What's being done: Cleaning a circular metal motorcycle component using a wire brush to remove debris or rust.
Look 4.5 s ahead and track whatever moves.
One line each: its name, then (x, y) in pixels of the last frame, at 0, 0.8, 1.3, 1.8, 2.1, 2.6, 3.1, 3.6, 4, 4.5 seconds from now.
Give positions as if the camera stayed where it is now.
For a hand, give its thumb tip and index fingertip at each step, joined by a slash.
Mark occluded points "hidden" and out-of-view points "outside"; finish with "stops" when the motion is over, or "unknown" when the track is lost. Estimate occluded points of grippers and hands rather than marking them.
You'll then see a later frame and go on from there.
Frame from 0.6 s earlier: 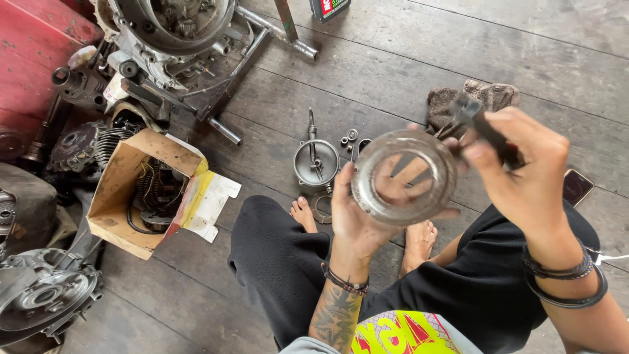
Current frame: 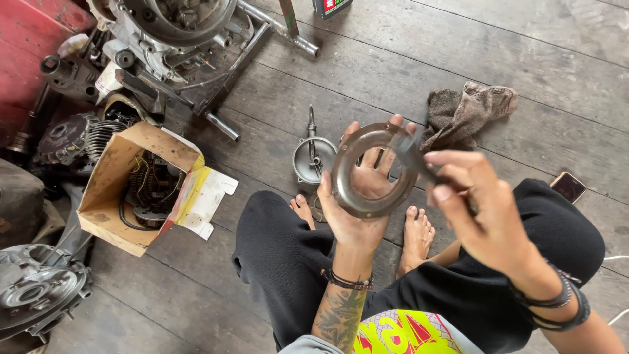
ring-shaped metal plate: (374, 170) (396, 184) (395, 195) (393, 195) (392, 193) (390, 188) (376, 182) (388, 184) (373, 187) (356, 194)
black-handled wire brush: (437, 177) (480, 137) (476, 137) (493, 133) (464, 152) (462, 156) (409, 240) (413, 237) (439, 225) (432, 246)
left hand: (325, 173)/(355, 127) (359, 171)/(406, 134) (368, 173)/(415, 152) (364, 173)/(413, 147) (365, 174)/(409, 158) (353, 171)/(402, 148) (335, 192)/(363, 137) (353, 178)/(392, 141) (328, 190)/(360, 143) (320, 215)/(331, 156)
right hand: (440, 187)/(435, 160) (421, 159)/(424, 146) (384, 210)/(402, 180) (389, 210)/(408, 175) (389, 214)/(403, 183) (380, 207)/(399, 183) (403, 239)/(396, 213) (402, 228)/(398, 204) (428, 230)/(428, 211) (411, 241)/(401, 230)

